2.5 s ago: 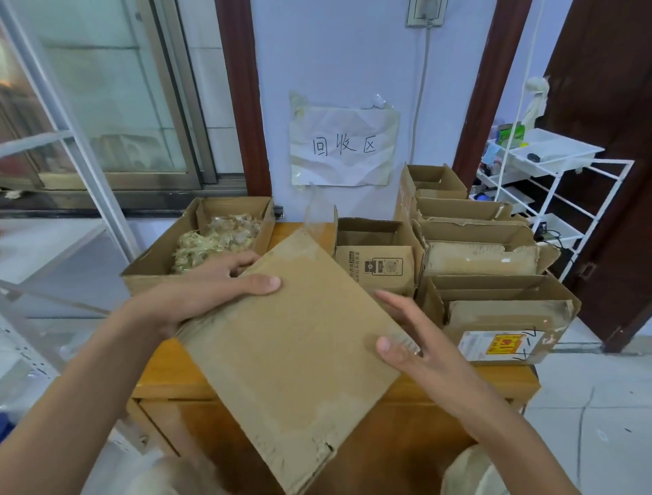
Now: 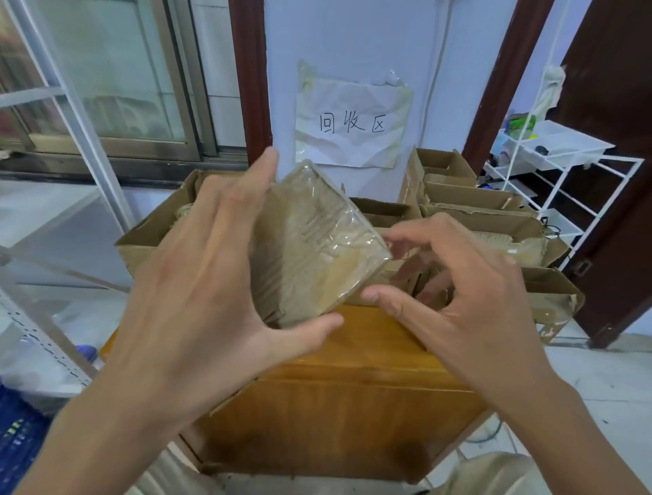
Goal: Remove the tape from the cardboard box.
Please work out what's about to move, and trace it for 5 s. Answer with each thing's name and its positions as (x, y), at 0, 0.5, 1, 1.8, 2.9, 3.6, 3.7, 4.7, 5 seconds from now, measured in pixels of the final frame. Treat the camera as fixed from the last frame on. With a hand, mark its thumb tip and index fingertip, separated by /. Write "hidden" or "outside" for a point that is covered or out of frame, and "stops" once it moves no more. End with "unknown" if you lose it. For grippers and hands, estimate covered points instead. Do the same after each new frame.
flat brown cardboard box: (301, 250) (304, 264) (307, 278) (301, 311) (297, 338) (304, 354) (305, 358) (309, 364) (313, 348)
clear packing tape: (346, 230) (348, 251) (349, 272) (346, 300) (343, 329) (352, 334) (354, 338) (360, 343) (365, 327)
right hand: (363, 282)/(383, 236) (380, 287)/(364, 263) (367, 316)/(378, 296) (362, 282)/(351, 275) (358, 299)/(355, 303) (394, 308)/(372, 313) (404, 315)/(371, 315) (367, 316)/(375, 327) (332, 333)/(369, 317)

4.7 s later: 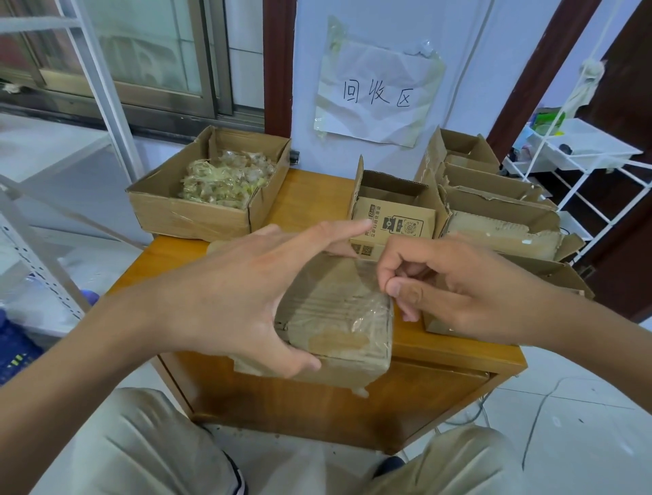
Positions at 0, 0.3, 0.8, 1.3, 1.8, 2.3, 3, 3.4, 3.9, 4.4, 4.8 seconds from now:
flat brown cardboard box: (321, 318) (325, 305) (330, 297) (328, 274) (343, 287) (346, 317) (355, 313) (359, 309) (359, 302) (361, 304) (306, 331)
clear packing tape: (372, 306) (378, 292) (386, 270) (357, 228) (345, 221) (337, 218) (340, 212) (338, 212) (335, 212) (347, 192) (359, 249)
left hand: (326, 378)/(373, 218) (342, 371)/(369, 215) (349, 356)/(349, 236) (351, 331)/(312, 218) (390, 313)/(320, 210) (329, 220)/(324, 200) (340, 240)/(314, 238) (313, 231)/(314, 240) (312, 228)/(309, 235) (317, 202)/(316, 215) (341, 249)/(328, 252)
right hand: (382, 280)/(388, 292) (345, 293)/(382, 282) (384, 257)/(397, 256) (383, 241)/(382, 261) (377, 229)/(367, 222) (375, 225)/(364, 217) (386, 202)/(374, 206) (387, 201)/(371, 203) (370, 200)/(362, 200) (393, 182)/(384, 180) (370, 259)/(359, 256)

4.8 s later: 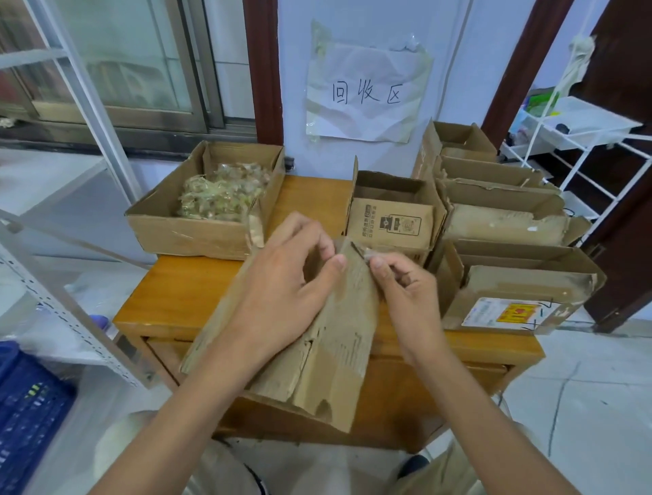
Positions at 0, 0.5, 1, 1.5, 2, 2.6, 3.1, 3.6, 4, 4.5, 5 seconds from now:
flat brown cardboard box: (316, 342) (278, 345) (275, 347) (276, 344) (276, 344) (275, 342) (280, 346) (321, 272) (328, 275) (334, 277) (335, 273)
clear packing tape: (362, 253) (353, 285) (345, 286) (343, 285) (349, 281) (360, 267) (362, 277) (383, 249) (387, 248) (389, 259) (388, 255)
left hand: (344, 256)/(330, 260) (372, 316)/(353, 277) (368, 317)/(342, 274) (370, 313)/(341, 272) (371, 312)/(343, 268) (369, 307)/(344, 269) (361, 314)/(347, 281) (360, 351)/(345, 243) (341, 326)/(337, 253) (340, 325)/(340, 251) (343, 320)/(340, 245)
right hand: (374, 262)/(362, 260) (365, 297)/(357, 281) (361, 279)/(359, 279) (351, 277)/(354, 280) (354, 268)/(355, 273) (364, 293)/(362, 279) (360, 304)/(359, 320) (387, 271)/(382, 293) (376, 308)/(379, 268) (376, 324)/(385, 308) (375, 318)/(389, 308)

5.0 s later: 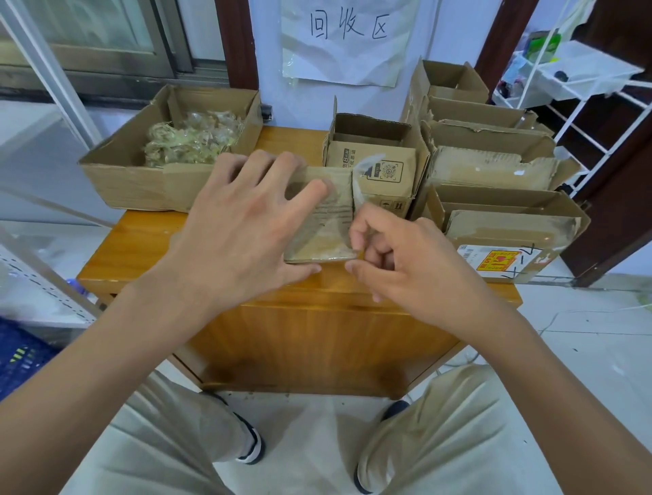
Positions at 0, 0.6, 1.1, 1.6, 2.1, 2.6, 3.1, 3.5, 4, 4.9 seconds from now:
flat brown cardboard box: (304, 216) (304, 210) (304, 210) (303, 209) (275, 246) (265, 244) (261, 250) (262, 252) (265, 251) (274, 246)
clear packing tape: (360, 194) (358, 193) (357, 190) (353, 196) (345, 183) (322, 206) (320, 196) (331, 201) (354, 208) (361, 208)
left hand: (314, 266)/(308, 186) (322, 260)/(310, 177) (329, 260)/(316, 177) (328, 258)/(313, 172) (312, 238)/(319, 173) (297, 224)/(300, 170) (297, 231)/(293, 173) (296, 232)/(291, 172) (303, 234)/(297, 175) (314, 237)/(303, 175)
right hand: (346, 263)/(360, 251) (355, 248)/(360, 250) (347, 250)/(342, 238) (349, 246)/(350, 252) (348, 218)/(333, 188) (338, 216)/(332, 215) (309, 209)/(328, 205) (327, 223)/(334, 186) (373, 219)/(362, 175) (374, 218)/(385, 235)

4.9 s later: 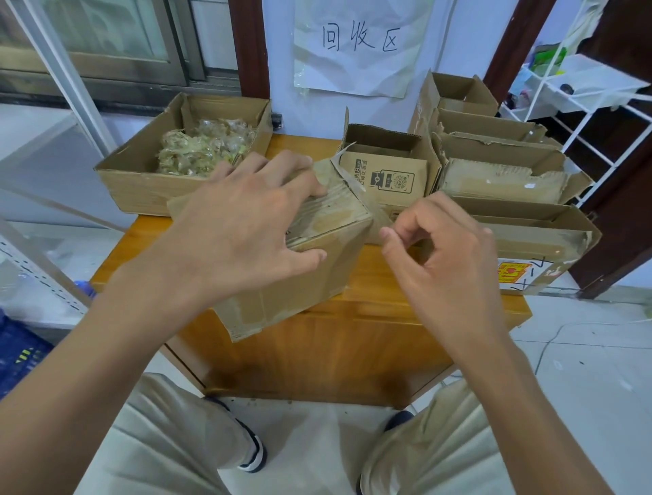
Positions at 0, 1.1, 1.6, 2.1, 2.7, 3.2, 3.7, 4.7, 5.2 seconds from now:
flat brown cardboard box: (290, 255) (295, 249) (278, 242) (273, 259) (277, 259) (276, 261) (294, 252) (295, 254) (292, 236)
clear packing tape: (377, 219) (379, 226) (376, 248) (371, 255) (383, 252) (376, 240) (372, 248) (368, 255) (352, 246)
left hand: (330, 248)/(319, 186) (305, 309)/(305, 227) (282, 301)/(308, 239) (282, 325)/(298, 259) (290, 315)/(306, 249) (289, 326)/(302, 253) (300, 312)/(289, 195) (296, 312)/(276, 215) (248, 296)/(235, 228)
right hand: (389, 229)/(401, 247) (391, 209)/(380, 228) (368, 181)/(373, 218) (398, 215)/(367, 246) (377, 244)/(371, 271) (364, 242)/(359, 276) (380, 226)/(361, 249) (381, 229)/(369, 247) (367, 245)/(359, 255)

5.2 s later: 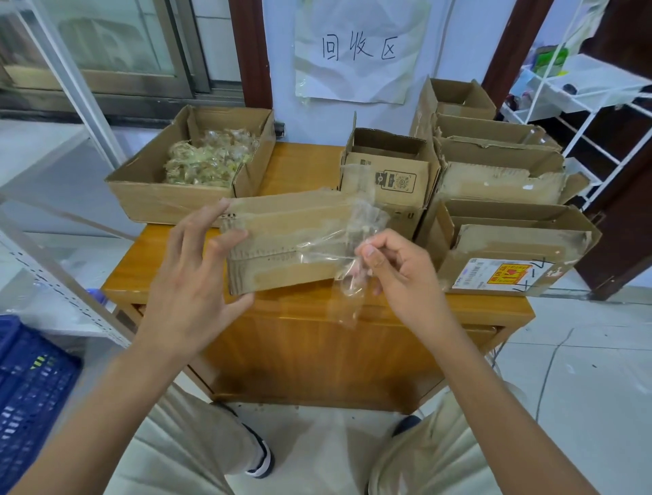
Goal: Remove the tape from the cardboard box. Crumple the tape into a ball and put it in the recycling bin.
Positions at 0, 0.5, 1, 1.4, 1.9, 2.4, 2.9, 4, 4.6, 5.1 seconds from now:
flat brown cardboard box: (293, 241) (290, 226) (292, 228) (296, 238) (289, 244) (289, 240) (289, 242) (292, 235) (269, 223) (293, 239)
clear packing tape: (351, 250) (352, 264) (414, 277) (447, 291) (412, 301) (361, 236) (377, 270) (403, 293) (429, 279) (416, 299)
left hand: (252, 300)/(238, 235) (293, 274)/(298, 234) (290, 273)/(296, 238) (289, 274)/(283, 245) (279, 277)/(276, 244) (282, 279)/(277, 250) (281, 278)/(275, 247) (299, 291)/(270, 224) (259, 257)/(221, 214) (287, 296)/(280, 231)
right hand: (366, 249)/(359, 259) (361, 274)/(357, 285) (440, 281)/(430, 286) (493, 290)/(478, 293) (442, 299)/(437, 284) (323, 255)/(362, 247) (385, 257)/(383, 264) (424, 286)/(420, 291) (450, 282)/(446, 282) (444, 291)/(432, 289)

